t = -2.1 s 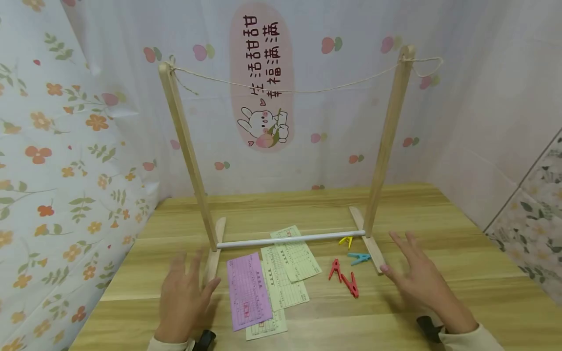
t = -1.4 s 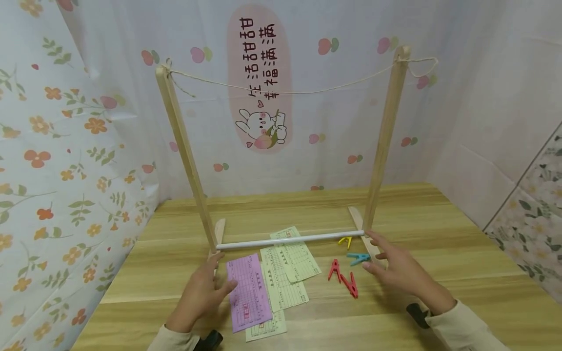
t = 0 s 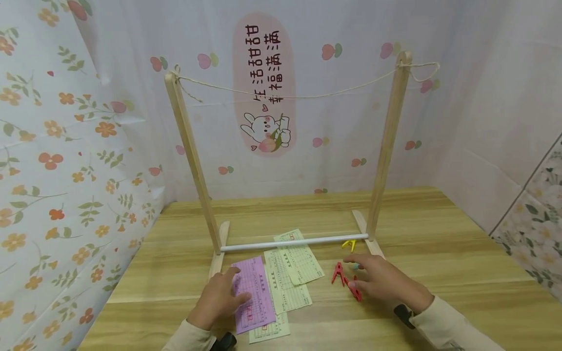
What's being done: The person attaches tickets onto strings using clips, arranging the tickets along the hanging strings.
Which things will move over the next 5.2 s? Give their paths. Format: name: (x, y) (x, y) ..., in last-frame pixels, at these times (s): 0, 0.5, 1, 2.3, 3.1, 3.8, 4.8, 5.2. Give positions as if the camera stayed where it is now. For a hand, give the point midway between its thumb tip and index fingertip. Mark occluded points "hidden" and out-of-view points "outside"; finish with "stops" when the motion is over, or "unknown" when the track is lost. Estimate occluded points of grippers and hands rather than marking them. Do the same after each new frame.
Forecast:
purple paper ticket: (253, 294) (253, 294) (252, 293) (244, 292) (248, 290) (252, 282) (253, 267) (253, 262)
red plastic clip: (338, 272) (338, 272) (338, 276) (336, 277) (335, 275) (328, 267) (318, 253) (314, 242)
left hand: (247, 286) (252, 296) (250, 297) (248, 298) (238, 285) (245, 276) (247, 262) (248, 257)
right hand: (349, 273) (345, 277) (343, 280) (342, 277) (339, 285) (329, 272) (319, 258) (315, 248)

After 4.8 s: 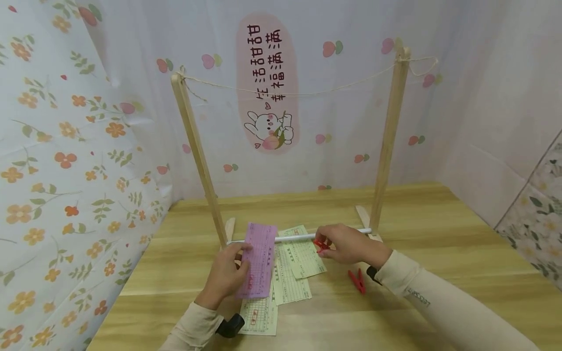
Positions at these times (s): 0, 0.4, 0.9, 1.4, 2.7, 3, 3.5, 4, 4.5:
purple paper ticket: (257, 260) (257, 256) (255, 247) (256, 236) (251, 220) (252, 215) (250, 207) (250, 196) (247, 188)
red plastic clip: (321, 247) (317, 236) (313, 227) (313, 217) (304, 201) (298, 194) (293, 184) (288, 172) (282, 165)
left hand: (251, 256) (252, 251) (249, 247) (247, 238) (243, 221) (243, 214) (242, 204) (240, 194) (236, 187)
right hand: (322, 252) (317, 242) (313, 232) (311, 221) (300, 201) (296, 192) (292, 184) (288, 168) (282, 156)

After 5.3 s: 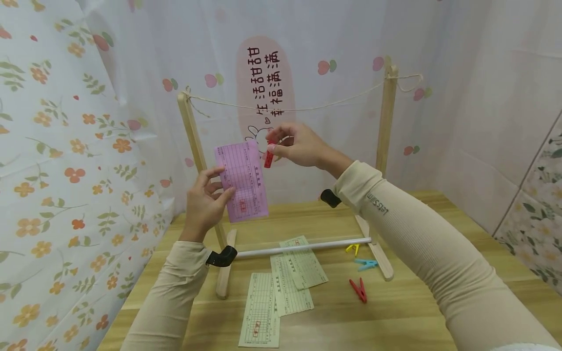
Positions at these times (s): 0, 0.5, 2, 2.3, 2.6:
purple paper ticket: (242, 180) (237, 171) (225, 147) (220, 144) (215, 146)
red plastic clip: (270, 155) (267, 144) (252, 109) (248, 104) (245, 99)
left hand: (231, 180) (226, 171) (213, 146) (206, 143) (199, 142)
right hand: (270, 145) (267, 136) (252, 95) (248, 91) (245, 85)

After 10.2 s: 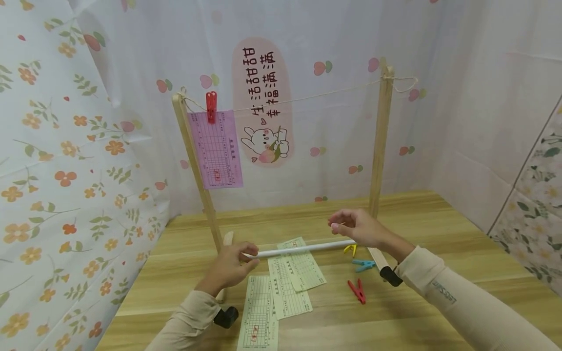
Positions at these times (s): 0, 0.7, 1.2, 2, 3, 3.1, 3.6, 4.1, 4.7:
red plastic clip: (358, 291) (358, 291) (358, 291) (356, 291) (355, 291) (355, 291) (354, 290) (354, 285) (353, 279)
pale green paper ticket: (259, 312) (259, 312) (259, 312) (258, 311) (256, 307) (255, 306) (254, 303) (254, 296) (256, 288)
left hand: (262, 259) (267, 276) (265, 284) (264, 288) (256, 288) (256, 286) (253, 282) (253, 278) (252, 272)
right hand: (335, 225) (343, 253) (349, 273) (351, 283) (350, 288) (350, 289) (352, 289) (353, 286) (352, 280)

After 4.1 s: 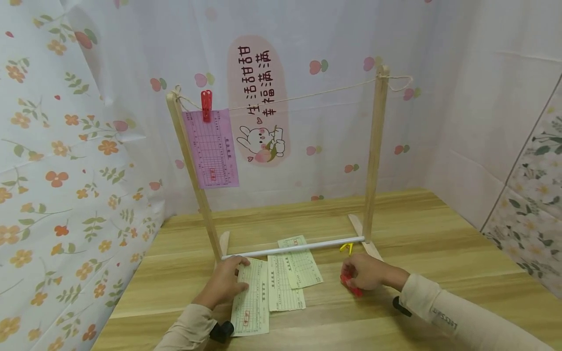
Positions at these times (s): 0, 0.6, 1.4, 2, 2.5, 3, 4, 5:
red plastic clip: (351, 284) (349, 278) (346, 268) (341, 258) (338, 253) (332, 247) (324, 233) (318, 217)
pale green paper ticket: (251, 295) (253, 287) (257, 272) (259, 263) (258, 258) (261, 253) (264, 244) (267, 235)
left hand: (250, 278) (249, 272) (254, 263) (256, 254) (257, 250) (260, 245) (263, 236) (265, 227)
right hand: (349, 284) (349, 278) (344, 270) (340, 259) (337, 253) (331, 248) (325, 234) (319, 217)

